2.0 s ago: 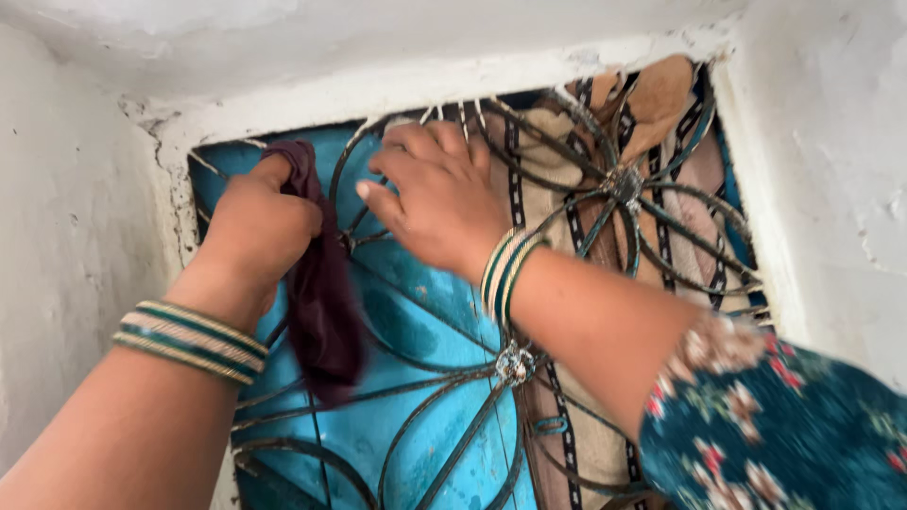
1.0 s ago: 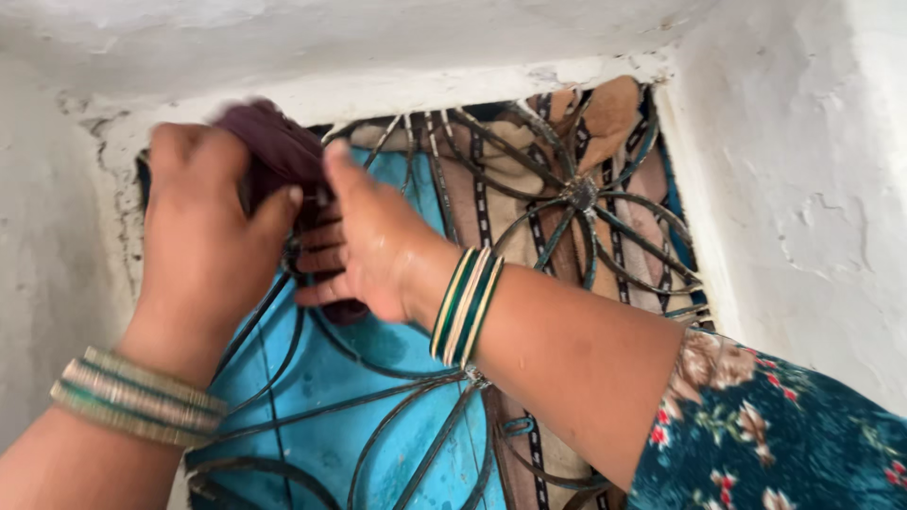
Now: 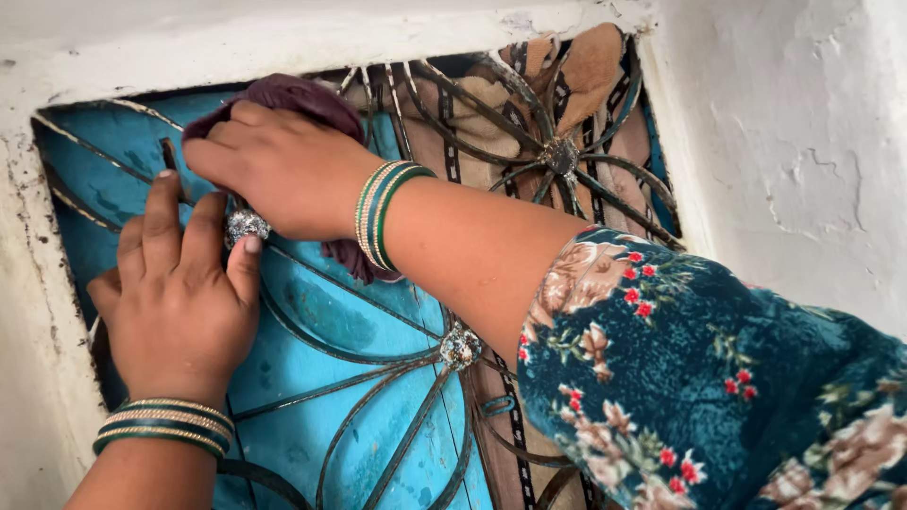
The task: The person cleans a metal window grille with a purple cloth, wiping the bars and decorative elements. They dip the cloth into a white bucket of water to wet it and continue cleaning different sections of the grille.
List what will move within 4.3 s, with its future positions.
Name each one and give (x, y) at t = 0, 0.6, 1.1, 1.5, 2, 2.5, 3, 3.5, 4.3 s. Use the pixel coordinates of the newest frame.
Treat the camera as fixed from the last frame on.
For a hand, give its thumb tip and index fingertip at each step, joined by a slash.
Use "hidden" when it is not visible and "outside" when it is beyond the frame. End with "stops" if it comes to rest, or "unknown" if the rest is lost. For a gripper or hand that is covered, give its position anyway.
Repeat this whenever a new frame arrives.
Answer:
purple cloth: (319, 127) (326, 136) (338, 150) (344, 162) (397, 181) (377, 209) (363, 288) (389, 281) (448, 205)
right hand: (245, 194)/(209, 166) (235, 164)/(218, 152) (242, 158)/(215, 144) (270, 186)/(232, 155) (325, 107)/(316, 94) (330, 126)/(328, 109) (289, 213)/(262, 194) (344, 198)/(338, 189) (370, 128)/(361, 124)

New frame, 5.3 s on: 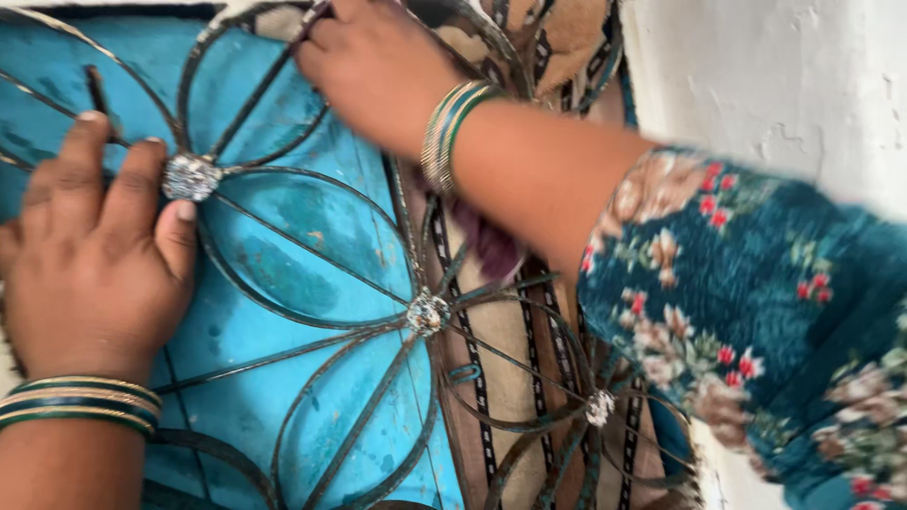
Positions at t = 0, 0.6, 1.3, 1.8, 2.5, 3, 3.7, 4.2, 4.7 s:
purple cloth: (475, 227) (414, 296) (399, 322) (440, 274) (401, 366) (341, 349) (396, 366) (357, 355) (396, 358)
left hand: (175, 216)/(144, 176) (169, 230)/(149, 186) (174, 259)/(137, 201) (165, 261)/(135, 208) (156, 266)/(137, 208) (202, 294)/(141, 237) (189, 323)/(115, 290) (182, 328)/(113, 299) (182, 326)/(104, 300)
right hand: (330, 87)/(323, 74) (326, 188)/(287, 155) (332, 171)/(305, 157) (387, 218)/(346, 189) (353, 283)/(320, 246) (268, 252)/(238, 205) (324, 269)/(306, 243) (289, 249)/(292, 236) (280, 268)/(289, 245)

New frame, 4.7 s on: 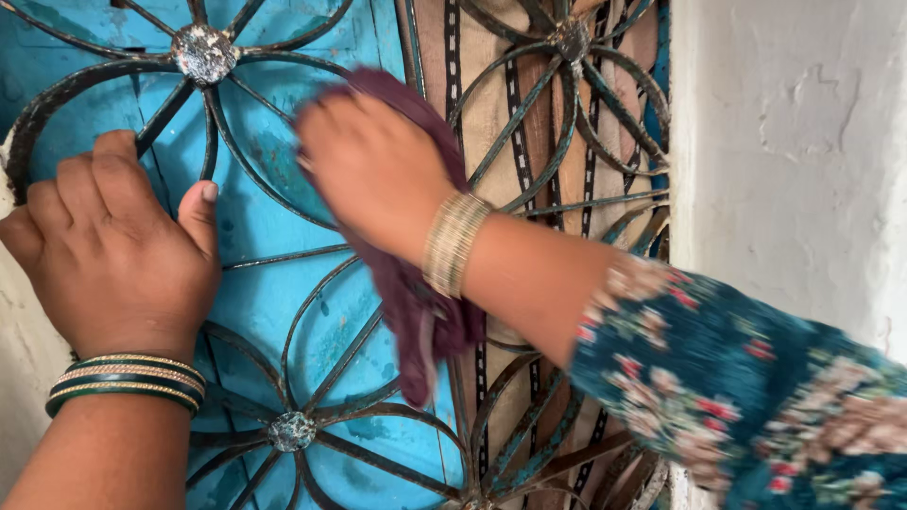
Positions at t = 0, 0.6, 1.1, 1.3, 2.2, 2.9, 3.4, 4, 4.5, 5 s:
purple cloth: (411, 262) (414, 269) (421, 335) (349, 321) (432, 327) (345, 328) (438, 243) (404, 160) (483, 205) (401, 158)
left hand: (197, 214)/(119, 175) (198, 208)/(114, 175) (196, 207)/(117, 174) (190, 209)/(116, 176) (195, 209)/(121, 171) (179, 221)/(116, 185) (185, 223)/(121, 188) (188, 220)/(114, 186) (189, 216)/(111, 181) (192, 210)/(112, 177)
right hand: (300, 160)/(311, 135) (362, 173)/(356, 163) (349, 268)/(335, 255) (277, 223)/(268, 199) (384, 276)/(368, 257) (278, 248)/(269, 232) (418, 214)/(391, 207) (348, 118)/(345, 116) (450, 180)/(454, 165) (377, 129)/(382, 114)

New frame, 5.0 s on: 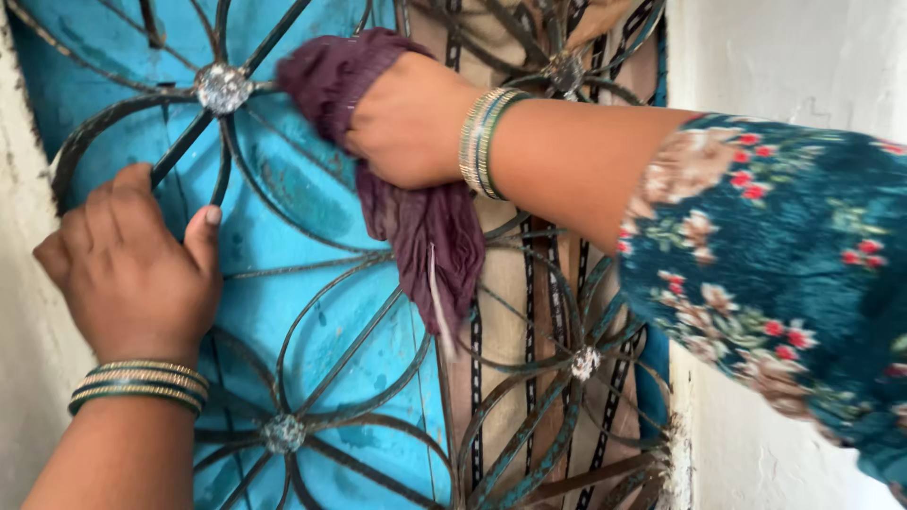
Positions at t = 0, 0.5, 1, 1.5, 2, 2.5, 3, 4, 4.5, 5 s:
purple cloth: (397, 184) (460, 268) (400, 169) (457, 287) (291, 369) (275, 374) (308, 369) (377, 369) (305, 416) (322, 406)
left hand: (207, 226)/(140, 195) (212, 222)/(138, 193) (212, 218)/(137, 185) (211, 222)/(129, 172) (191, 326)/(125, 286) (170, 349)/(129, 303) (173, 355)/(141, 312) (173, 357)/(169, 335) (167, 370)/(176, 347) (179, 365)/(185, 352)
right hand: (375, 157)/(380, 144) (419, 238)/(443, 223) (359, 156)/(312, 104) (427, 256)/(439, 247) (221, 347)/(211, 315) (258, 324)/(252, 312) (227, 336)/(228, 315) (381, 359)/(367, 350) (265, 421)/(239, 391) (293, 434)/(286, 412)

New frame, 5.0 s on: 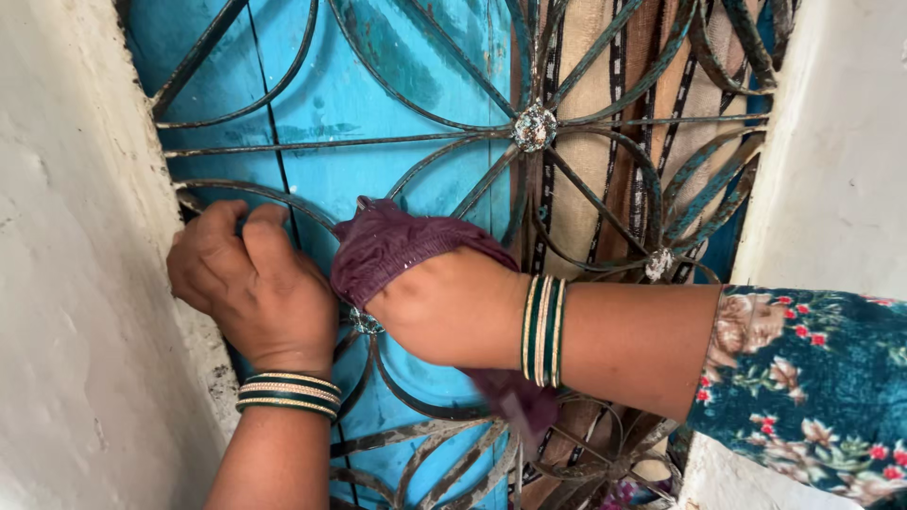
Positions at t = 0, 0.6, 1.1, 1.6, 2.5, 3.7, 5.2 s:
purple cloth: (425, 283) (515, 247) (487, 303) (465, 290) (470, 285) (485, 319) (569, 251)
left hand: (268, 238)/(275, 224) (266, 254)/(275, 238) (305, 270)/(290, 276) (332, 272)/(315, 286) (331, 287)/(322, 289) (331, 293)/(326, 290) (322, 306)/(315, 304)
right hand: (399, 309)/(389, 287) (475, 243)/(458, 221) (457, 288)/(460, 274) (411, 293)/(391, 278) (413, 301)/(401, 288) (473, 256)/(473, 223) (442, 346)/(468, 353)

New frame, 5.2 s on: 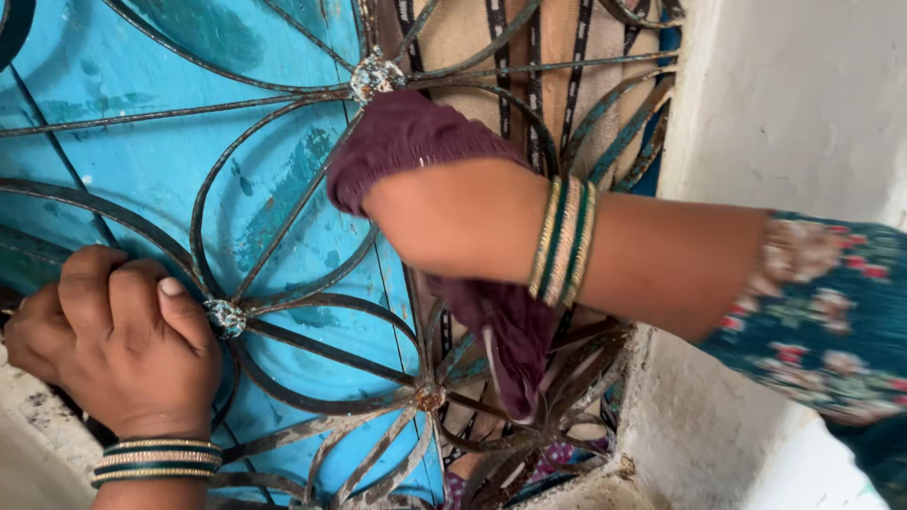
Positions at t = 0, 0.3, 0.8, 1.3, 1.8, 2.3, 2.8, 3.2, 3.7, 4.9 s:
purple cloth: (446, 227) (388, 282) (336, 374) (344, 418) (223, 493) (225, 428) (287, 437) (188, 507) (298, 443) outside
left hand: (161, 313)/(157, 310) (168, 310)/(163, 307) (201, 330)/(155, 321) (306, 470)/(313, 453) (173, 460)/(118, 426) (238, 442)/(218, 391) (216, 432)/(208, 382) outside/(169, 470) (242, 417)/(217, 354) (180, 492)/(173, 418)
right hand: (292, 350)/(333, 352) (293, 360)/(335, 358) (313, 397)/(360, 404) (387, 304)/(309, 327) (345, 408)/(332, 408) (277, 342)/(246, 304) (282, 350)/(246, 305) (288, 343)/(254, 304) (288, 350)/(256, 303) (286, 341)/(249, 305)

